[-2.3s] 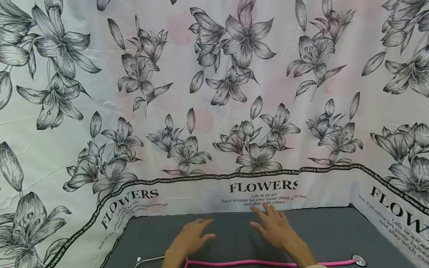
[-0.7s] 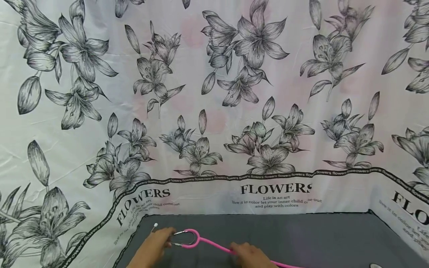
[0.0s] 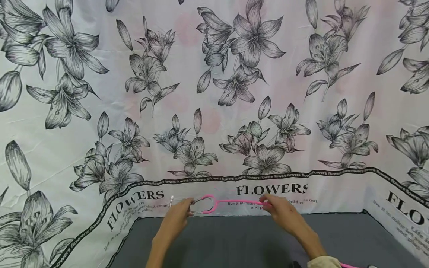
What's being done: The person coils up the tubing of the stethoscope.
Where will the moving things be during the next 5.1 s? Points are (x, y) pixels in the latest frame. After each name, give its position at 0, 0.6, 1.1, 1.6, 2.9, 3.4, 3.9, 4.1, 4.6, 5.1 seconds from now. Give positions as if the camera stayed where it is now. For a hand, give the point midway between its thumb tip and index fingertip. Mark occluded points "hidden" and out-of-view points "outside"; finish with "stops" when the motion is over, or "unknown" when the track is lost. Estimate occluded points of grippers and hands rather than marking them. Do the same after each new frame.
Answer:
pink stethoscope: (239, 202) (250, 177) (257, 180) (258, 187) (246, 213) (244, 213) (242, 214) (244, 211) stops
left hand: (197, 206) (213, 186) (220, 190) (226, 194) (246, 209) unknown
right hand: (263, 204) (270, 182) (278, 186) (282, 193) (244, 206) unknown

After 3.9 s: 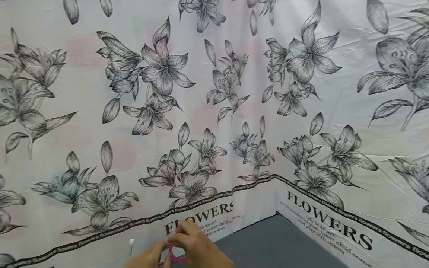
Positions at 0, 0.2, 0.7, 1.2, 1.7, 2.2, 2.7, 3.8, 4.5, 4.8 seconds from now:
pink stethoscope: (174, 253) (177, 249) (177, 253) (178, 252) (181, 251) (179, 246) (172, 241) (161, 239) (172, 243) (178, 243)
left hand: (175, 249) (175, 249) (176, 249) (174, 252) (176, 251) (171, 243) (166, 238) (155, 235) (170, 240) (176, 243)
right hand: (173, 245) (178, 239) (177, 242) (183, 233) (189, 228) (181, 232) (170, 245) outside (183, 247) (183, 236)

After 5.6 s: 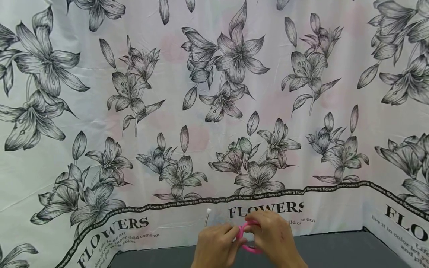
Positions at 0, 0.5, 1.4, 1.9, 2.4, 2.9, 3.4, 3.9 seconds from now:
pink stethoscope: (243, 234) (243, 238) (238, 230) (231, 221) (214, 213) (217, 212) (216, 213) (222, 219)
left hand: (245, 239) (241, 241) (231, 224) (225, 217) (209, 210) (213, 211) (210, 211) (219, 217)
right hand: (248, 223) (248, 222) (244, 226) (234, 233) (218, 254) (219, 246) (222, 259) (232, 252)

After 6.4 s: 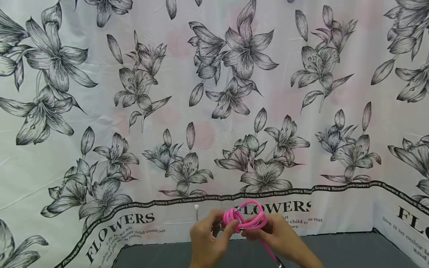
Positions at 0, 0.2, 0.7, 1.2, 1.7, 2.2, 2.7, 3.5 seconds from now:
pink stethoscope: (243, 220) (239, 216) (235, 212) (236, 214) (246, 220) (245, 225) (246, 229) (239, 223)
left hand: (237, 218) (234, 216) (233, 213) (234, 217) (243, 222) (244, 230) (244, 234) (235, 227)
right hand: (248, 226) (244, 232) (242, 234) (244, 238) (251, 222) (247, 224) (262, 199) (258, 218)

